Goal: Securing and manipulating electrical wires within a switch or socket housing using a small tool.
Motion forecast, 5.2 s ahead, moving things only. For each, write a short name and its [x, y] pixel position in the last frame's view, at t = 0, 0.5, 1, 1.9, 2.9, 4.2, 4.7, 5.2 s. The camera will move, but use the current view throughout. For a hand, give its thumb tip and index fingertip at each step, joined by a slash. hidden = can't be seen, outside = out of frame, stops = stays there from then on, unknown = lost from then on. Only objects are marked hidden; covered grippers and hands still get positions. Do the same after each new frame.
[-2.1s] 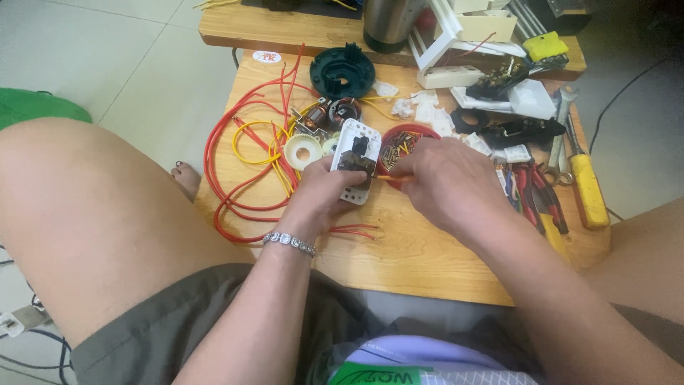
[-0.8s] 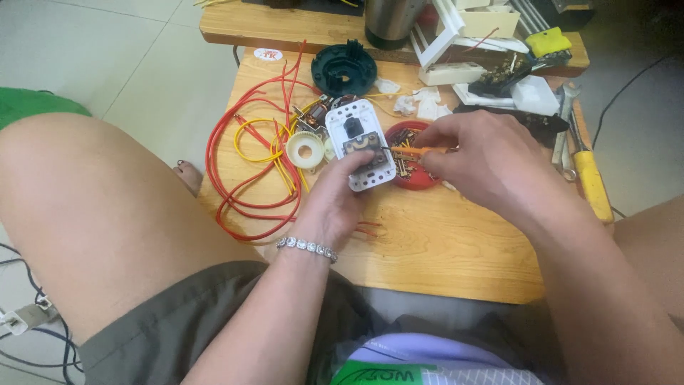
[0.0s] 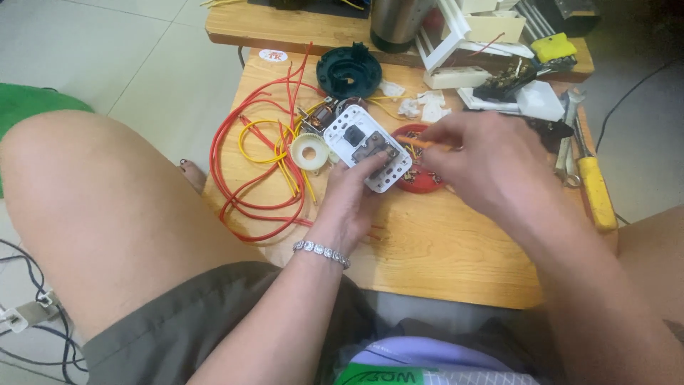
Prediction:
white electrical socket plate: [368, 148] [383, 151] [403, 150] [411, 159] [373, 146] [374, 148] [377, 146] [379, 140]
small orange screwdriver: [430, 145] [434, 151] [447, 157] [455, 144] [446, 183] [416, 191] stops
left hand: [387, 152]/[373, 145] [403, 158]/[389, 150] [426, 164]/[411, 152] [430, 160]/[409, 147] [382, 155]/[383, 146] [388, 152]/[375, 152] [393, 148]/[377, 147] [400, 149]/[379, 142]
right hand: [428, 154]/[428, 143] [406, 153]/[413, 160] [425, 145]/[431, 159] [432, 153]/[442, 164] [451, 194]/[450, 180] [425, 203]/[422, 195] [425, 199]/[419, 195] [416, 201]/[421, 193]

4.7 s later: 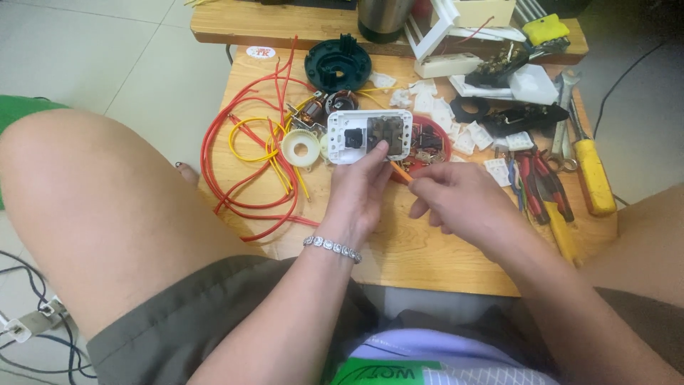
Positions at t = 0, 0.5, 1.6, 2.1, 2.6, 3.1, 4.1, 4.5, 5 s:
white electrical socket plate: [370, 137] [372, 132] [370, 133] [367, 132] [370, 132] [367, 134] [352, 137] [357, 135] [363, 133]
small orange screwdriver: [410, 179] [413, 178] [408, 177] [408, 177] [411, 184] [414, 188] [415, 160] stops
left hand: [386, 138]/[370, 139] [393, 140]/[372, 133] [395, 138]/[373, 137] [392, 142]/[367, 144] [395, 144]/[373, 144] [392, 143]/[370, 145] [367, 121]/[360, 131] [378, 127]/[361, 137] [388, 134]/[367, 134]
right hand: [420, 188]/[415, 185] [411, 191]/[417, 183] [413, 179]/[411, 184] [409, 185]/[414, 175] [408, 177]/[408, 179] [413, 171]/[403, 180] [420, 167]/[414, 154] [428, 168]/[417, 158] [430, 168]/[420, 161]

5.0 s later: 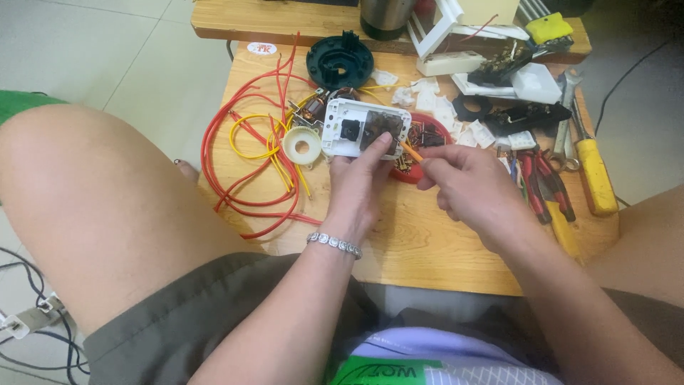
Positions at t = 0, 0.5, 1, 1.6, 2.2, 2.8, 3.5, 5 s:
small orange screwdriver: [419, 158] [419, 156] [435, 175] [432, 175] [435, 178] [424, 165] [426, 166] [433, 179]
left hand: [392, 130]/[369, 131] [399, 134]/[374, 131] [396, 131]/[374, 132] [380, 120]/[369, 138] [395, 134]/[374, 131] [402, 141]/[379, 130] [403, 145]/[381, 132] [410, 148]/[389, 132]
right hand: [433, 165]/[423, 158] [425, 158]/[425, 150] [432, 153]/[417, 154] [430, 153]/[408, 157] [433, 159]/[417, 159] [424, 171]/[424, 162] [428, 173]/[429, 167] [427, 163]/[420, 169]

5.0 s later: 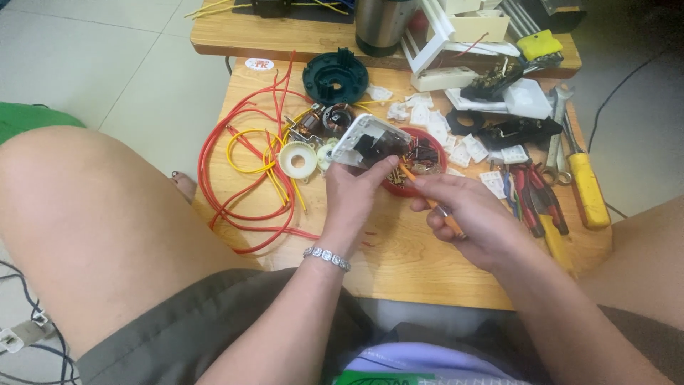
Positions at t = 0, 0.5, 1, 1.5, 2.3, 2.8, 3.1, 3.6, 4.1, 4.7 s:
white electrical socket plate: [370, 143] [354, 142] [387, 147] [396, 152] [403, 161] [373, 143] [374, 146] stops
small orange screwdriver: [426, 194] [423, 196] [440, 163] [447, 167] [457, 162] [418, 172] [416, 175] [410, 180] stops
left hand: [403, 163]/[383, 147] [375, 134]/[359, 138] [403, 139]/[384, 143] [397, 135]/[359, 131] [415, 176]/[398, 150] [380, 164]/[370, 136] [376, 169]/[372, 139] [373, 172]/[372, 143] stops
right hand: [420, 178]/[414, 184] [418, 177]/[406, 186] [412, 159]/[418, 167] [416, 164]/[425, 165] [430, 161]/[438, 147] [421, 185]/[416, 161] [414, 187]/[409, 163] [410, 186]/[409, 174] [417, 180]/[409, 181] [420, 177]/[411, 182]

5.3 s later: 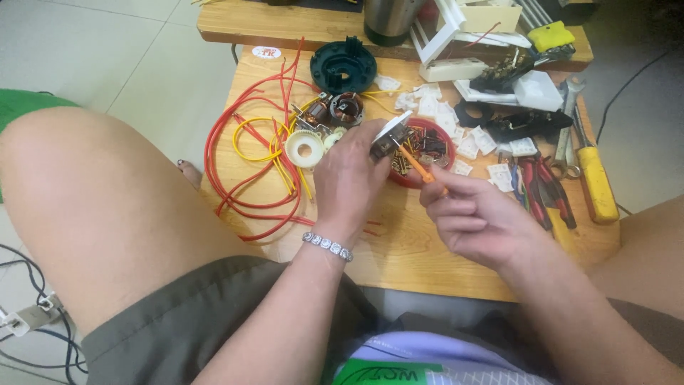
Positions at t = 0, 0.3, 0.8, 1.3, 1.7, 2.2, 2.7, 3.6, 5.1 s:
white electrical socket plate: [390, 136] [375, 125] [390, 143] [407, 140] [414, 136] [372, 116] [378, 117] [389, 119] [397, 122]
small orange screwdriver: [425, 175] [432, 173] [442, 160] [480, 140] [477, 143] [423, 162] [416, 162] [421, 174] [425, 174]
left hand: [382, 157]/[383, 126] [384, 141]/[367, 121] [394, 128]/[379, 125] [398, 133]/[372, 125] [416, 145]/[391, 137] [396, 146]/[376, 129] [390, 151]/[372, 125] [389, 148]/[378, 118] [394, 149]/[387, 122]
right hand: [437, 167]/[432, 177] [433, 150]/[415, 164] [417, 157]/[421, 162] [456, 135]/[461, 142] [458, 133]/[455, 133] [420, 171]/[418, 143] [424, 174]/[414, 154] [419, 165]/[415, 172] [428, 155]/[416, 170]

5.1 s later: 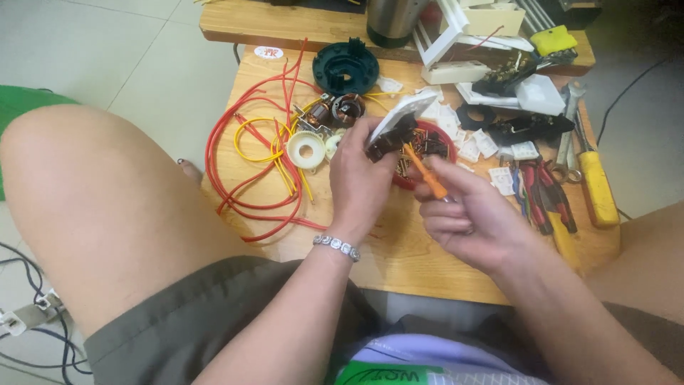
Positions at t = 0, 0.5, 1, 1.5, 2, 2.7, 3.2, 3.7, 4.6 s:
white electrical socket plate: [400, 124] [393, 122] [393, 125] [394, 124] [392, 123] [388, 137] [421, 146] [425, 164] [390, 140]
small orange screwdriver: [427, 176] [423, 174] [415, 160] [425, 170] [425, 169] [452, 158] [492, 142] [480, 143] [423, 176]
left hand: [397, 151]/[390, 124] [393, 153]/[383, 124] [396, 155]/[386, 126] [395, 155]/[387, 125] [399, 155]/[387, 128] [418, 133]/[381, 128] [437, 151]/[408, 131] [427, 182]/[418, 150] [389, 160]/[384, 135]
right hand: [431, 158]/[418, 172] [427, 163]/[412, 169] [419, 167]/[412, 165] [431, 161]/[426, 165] [427, 156]/[422, 163] [424, 149]/[430, 156] [461, 139]/[468, 135] [452, 151]/[454, 140] [425, 190]/[421, 164]

